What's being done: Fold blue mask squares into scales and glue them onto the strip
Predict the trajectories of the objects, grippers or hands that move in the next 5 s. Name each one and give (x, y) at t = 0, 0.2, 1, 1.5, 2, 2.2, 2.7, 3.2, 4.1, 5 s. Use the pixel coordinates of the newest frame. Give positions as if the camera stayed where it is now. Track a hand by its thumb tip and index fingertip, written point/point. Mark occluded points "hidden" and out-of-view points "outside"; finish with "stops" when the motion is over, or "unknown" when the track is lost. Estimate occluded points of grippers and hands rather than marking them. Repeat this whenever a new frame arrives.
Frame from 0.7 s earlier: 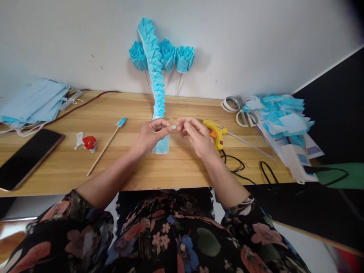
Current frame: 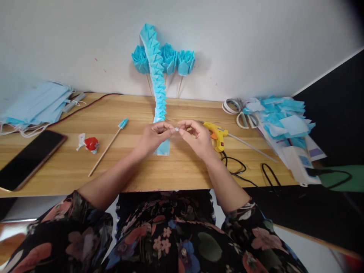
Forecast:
left hand: (178, 131)/(173, 133) (178, 131)/(174, 133) (177, 129)/(176, 128) (172, 122)/(167, 125) (171, 128)/(172, 128) (170, 129)/(169, 129) (169, 131)/(167, 134) (167, 128)/(166, 132) (171, 134)/(168, 132) (81, 121)/(82, 121)
right hand: (179, 131)/(176, 126) (178, 131)/(177, 128) (182, 126)/(181, 129) (181, 127)/(180, 129) (177, 130)/(177, 132) (177, 130)/(176, 132) (176, 131)/(175, 133) (176, 131)/(173, 132) (178, 128)/(172, 131) (183, 124)/(176, 126)

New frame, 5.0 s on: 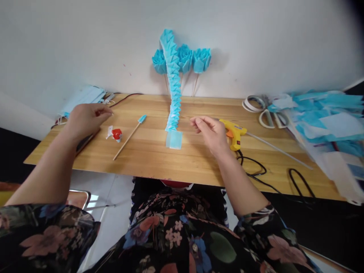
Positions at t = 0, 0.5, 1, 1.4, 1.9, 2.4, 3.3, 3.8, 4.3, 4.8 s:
left hand: (111, 115)/(112, 115) (109, 122)/(107, 123) (103, 119)/(102, 124) (101, 124)/(106, 125) (110, 122)/(109, 124) (115, 120)/(111, 108) (111, 124)/(110, 116) (107, 124)/(108, 126) (103, 126)/(109, 126) (102, 132)/(109, 133)
right hand: (196, 119)/(189, 121) (195, 119)/(189, 121) (195, 120)/(188, 121) (193, 120)/(187, 123) (192, 121)/(186, 124) (193, 120)/(187, 122) (192, 120)/(188, 122) (191, 121)/(186, 123) stops

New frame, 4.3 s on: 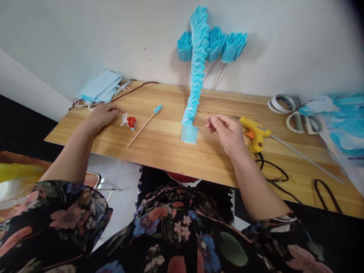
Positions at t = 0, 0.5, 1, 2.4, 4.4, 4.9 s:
crumpled white fabric scrap: (125, 118) (123, 116) (115, 111) (194, 134) (121, 124) (121, 124)
left hand: (118, 113)/(124, 113) (117, 118)/(123, 120) (112, 111)/(115, 107) (185, 134)/(185, 128) (115, 109)/(115, 104) (176, 139)/(183, 139)
right hand: (211, 117)/(204, 119) (211, 117)/(204, 120) (211, 117)/(204, 119) (198, 134)/(199, 121) (240, 152)/(243, 143) (272, 153)/(267, 146)

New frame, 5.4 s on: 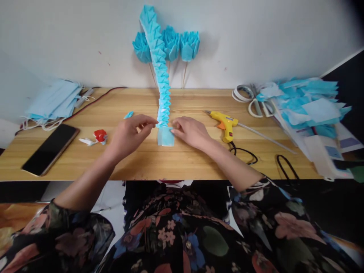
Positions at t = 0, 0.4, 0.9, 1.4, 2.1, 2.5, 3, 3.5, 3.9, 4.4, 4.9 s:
blue mask square: (166, 136) (171, 132) (173, 125) (178, 116) (179, 119) (182, 115) (182, 116) (181, 120) (179, 120) (182, 115) (170, 114)
left hand: (153, 125)/(158, 125) (178, 127)/(182, 106) (175, 120)/(177, 108) (173, 116)/(173, 103) (180, 125)/(178, 107) (176, 120)/(177, 106) (175, 121)/(176, 107) (175, 113)/(174, 123) (172, 114)/(170, 123) (179, 122)/(180, 109) (171, 114)/(175, 107)
right hand: (174, 129)/(174, 127) (175, 123)/(175, 122) (179, 115)/(178, 121) (186, 110)/(185, 115) (185, 111)/(185, 115) (189, 108)/(189, 111) (188, 107)/(187, 113) (185, 108)/(191, 121) (185, 109)/(189, 121) (187, 107)/(189, 116) (192, 103)/(186, 105)

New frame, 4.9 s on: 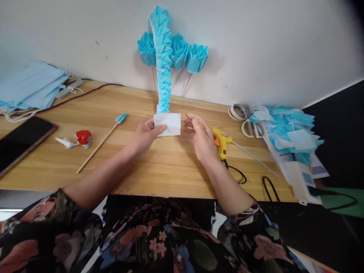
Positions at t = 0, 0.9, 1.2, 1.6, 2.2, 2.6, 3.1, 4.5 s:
blue mask square: (168, 124) (166, 120) (168, 121) (168, 122) (170, 123) (170, 125) (173, 123) (177, 122)
left hand: (168, 125)/(173, 117) (170, 125)/(172, 120) (172, 126)/(174, 122) (167, 124)/(169, 125) (170, 126)/(171, 124) (169, 124)/(171, 123) (174, 133)/(169, 108) (174, 127)/(172, 129)
right hand: (192, 118)/(185, 117) (185, 129)/(179, 119) (181, 131)/(174, 127) (180, 132)/(176, 127) (179, 128)/(180, 129) (181, 127)/(183, 126) (182, 126)/(183, 119) (178, 128)/(178, 123)

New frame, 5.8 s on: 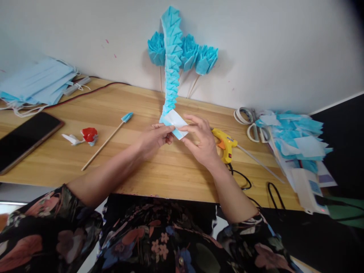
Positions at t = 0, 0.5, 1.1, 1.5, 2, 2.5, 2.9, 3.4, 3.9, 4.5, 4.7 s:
blue mask square: (176, 124) (177, 125) (177, 125) (179, 127) (184, 128) (181, 137) (179, 138) (179, 136) (178, 135) (179, 131) (180, 132)
left hand: (177, 127)/(172, 132) (178, 131)/(173, 140) (180, 133)/(173, 139) (178, 135)/(174, 139) (182, 132)/(179, 137) (182, 136)/(175, 145) (181, 132)/(177, 141) (183, 131)/(177, 140) (181, 129)/(176, 138) (178, 127)/(174, 135) (178, 128)/(173, 137)
right hand: (182, 137)/(177, 131) (182, 134)/(182, 135) (184, 132)/(184, 132) (181, 133)/(183, 118) (178, 135)/(182, 119) (182, 133)/(182, 130) (184, 134)/(181, 133) (184, 133)/(180, 131) (184, 133)/(177, 130) (177, 134)/(178, 138) (176, 135)/(175, 137)

